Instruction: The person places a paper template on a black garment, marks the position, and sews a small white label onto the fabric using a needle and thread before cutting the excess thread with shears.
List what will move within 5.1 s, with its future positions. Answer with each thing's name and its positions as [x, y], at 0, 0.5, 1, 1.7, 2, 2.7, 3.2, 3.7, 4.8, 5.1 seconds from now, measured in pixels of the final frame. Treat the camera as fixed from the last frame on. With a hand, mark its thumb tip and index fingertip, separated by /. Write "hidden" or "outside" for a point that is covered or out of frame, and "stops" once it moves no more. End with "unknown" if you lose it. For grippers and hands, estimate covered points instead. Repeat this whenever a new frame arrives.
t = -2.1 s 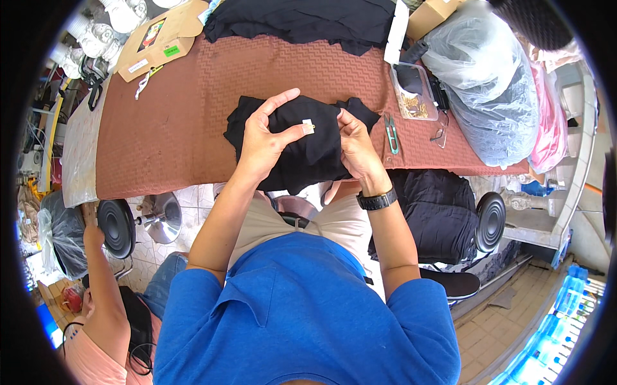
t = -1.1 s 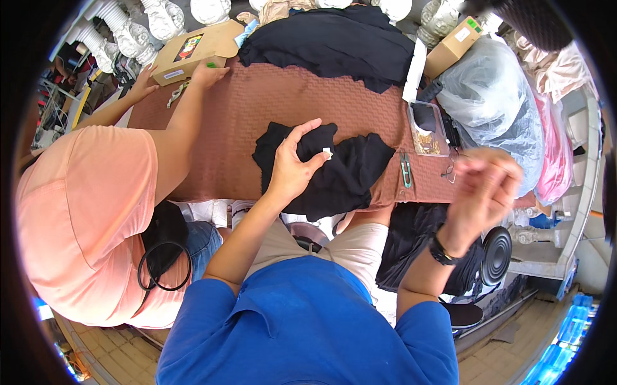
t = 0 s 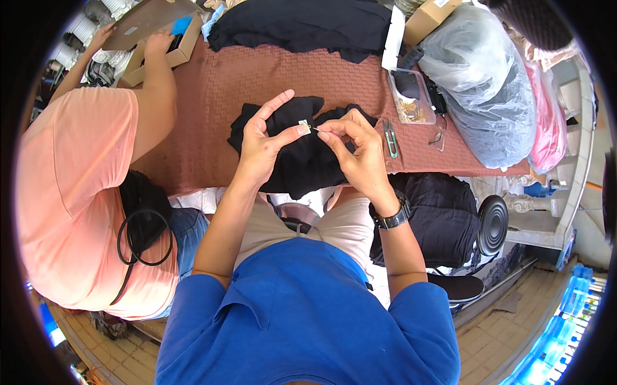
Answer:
small white label: [305, 126] [288, 120] [284, 113] [292, 116] [296, 118] [297, 118] [298, 120] [299, 120] [303, 123] [305, 122]
sewing needle with thread: [315, 129] [539, 230] [418, 197] [309, 122] [305, 118] [305, 118] [306, 120] stops
left hand: [305, 130]/[295, 93] [290, 122]/[276, 94] [286, 117]/[272, 85] [294, 120]/[281, 87] [297, 123]/[285, 90] [299, 123]/[287, 90] [299, 124]/[288, 90] [300, 125]/[290, 91] [304, 127]/[291, 94] [307, 127]/[294, 94]
right hand: [330, 134]/[328, 126] [523, 244]/[526, 236] [420, 198]/[418, 195] [321, 127]/[317, 119] [320, 125]/[313, 115] [322, 126]/[314, 114] [326, 126]/[315, 117] [324, 126]/[315, 119] [317, 125]/[317, 116] [318, 124]/[313, 119]

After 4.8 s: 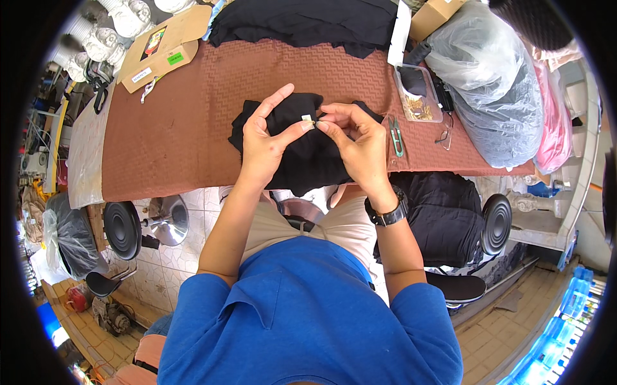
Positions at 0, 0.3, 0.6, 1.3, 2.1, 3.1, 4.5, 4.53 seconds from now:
sewing needle with thread: [315, 121] [311, 122] [425, 117] [373, 129] [310, 119] [313, 123] [365, 125] [351, 123]
right hand: [322, 123]/[322, 113] [323, 123]/[319, 117] [487, 115]/[481, 104] [399, 134]/[400, 126] [329, 127]/[318, 116] [325, 126]/[320, 119] [421, 129]/[428, 123] [382, 123]/[383, 116]

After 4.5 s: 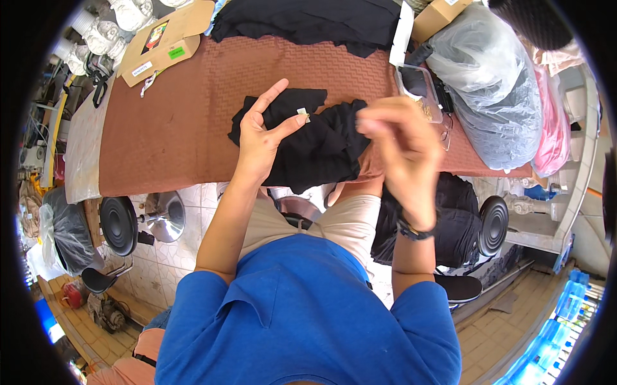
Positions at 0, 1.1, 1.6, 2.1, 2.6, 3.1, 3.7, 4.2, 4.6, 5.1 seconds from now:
small white label: [303, 114] [307, 116] [310, 119] [308, 119] [312, 124] [312, 119] [302, 117] stops
sewing needle with thread: [357, 120] [314, 116] [318, 120] [317, 120] [320, 124] [313, 122] [595, 275] [320, 121] [315, 117] [314, 118]
right hand: [387, 122]/[389, 115] [333, 124]/[324, 114] [334, 124]/[325, 116] [333, 125]/[323, 117] [329, 126]/[327, 122] [323, 129]/[318, 120] [573, 262]/[584, 269] [331, 129]/[330, 121] [328, 130]/[323, 116] [329, 130]/[324, 117]

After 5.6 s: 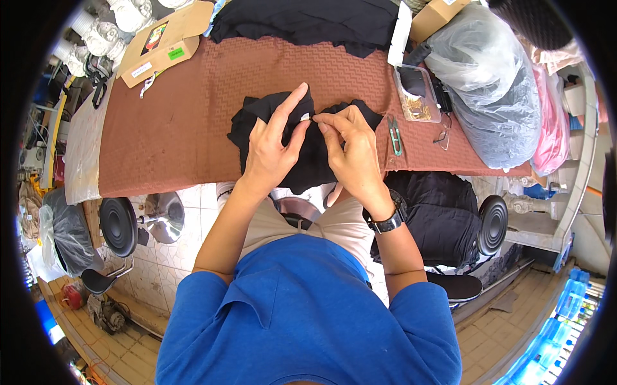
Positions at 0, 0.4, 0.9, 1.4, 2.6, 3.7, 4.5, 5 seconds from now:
black garment: [308, 146] [308, 149] [305, 136] [314, 124] [297, 143] [299, 144] [306, 142] [309, 141]
sewing needle with thread: [312, 117] [314, 121] [315, 126] hidden [297, 133] [322, 124] [557, 286] [538, 287]
left hand: [306, 121]/[305, 86] [306, 128]/[305, 89] [293, 117]/[307, 87] [275, 99]/[281, 98] [275, 136]/[299, 137] [292, 130]/[303, 127] [292, 121]/[300, 118] [285, 111]/[302, 109]
right hand: [325, 125]/[319, 115] [318, 117]/[329, 100] [319, 65]/[302, 82] [309, 66]/[304, 64] [313, 144]/[315, 136] [332, 127]/[335, 122] [546, 298]/[547, 280] [531, 283]/[532, 268]

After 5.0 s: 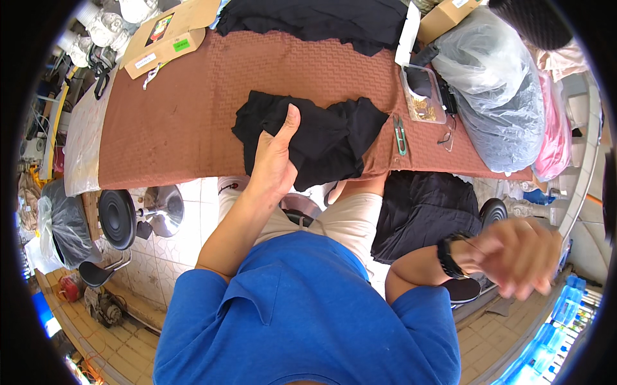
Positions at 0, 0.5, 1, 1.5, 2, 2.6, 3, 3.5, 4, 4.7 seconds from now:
sewing needle with thread: [540, 289] [351, 138] [507, 184] [320, 124] [313, 116] [313, 115] [312, 115] [308, 111] [297, 108] [307, 111]
left hand: [290, 107]/[306, 105] [284, 104]/[299, 104] [286, 102]/[301, 108] [301, 109]/[311, 122] [298, 112]/[309, 116] [301, 110]/[311, 119] [299, 111]/[308, 115] [297, 114]/[305, 118] [288, 112]/[295, 112] [302, 117]/[306, 114]
right hand: [533, 285]/[534, 270] [388, 125]/[388, 122] [509, 182]/[507, 183] [322, 131]/[323, 126] [314, 131]/[315, 119] [314, 130]/[315, 117] [312, 129]/[313, 118] [307, 125]/[309, 114] [314, 123]/[321, 114] [333, 120]/[335, 116]

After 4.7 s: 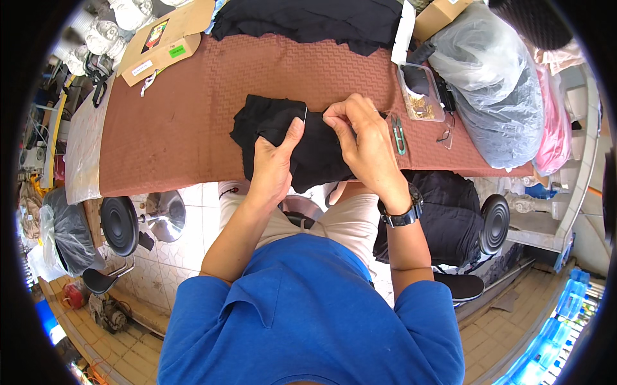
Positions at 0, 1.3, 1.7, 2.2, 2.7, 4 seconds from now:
sewing needle with thread: [306, 114] [318, 114] [312, 115] [282, 94] [285, 93] [275, 88]
left hand: [301, 121]/[305, 117] [310, 119]/[313, 125] [309, 120]/[313, 127] [283, 103]/[299, 99] [286, 101]/[300, 102] [278, 95]/[291, 92]
right hand: [332, 122]/[334, 118] [322, 145]/[324, 141] [317, 137]/[323, 133] [303, 192]/[309, 181] [335, 127]/[335, 113] [306, 185]/[303, 184]

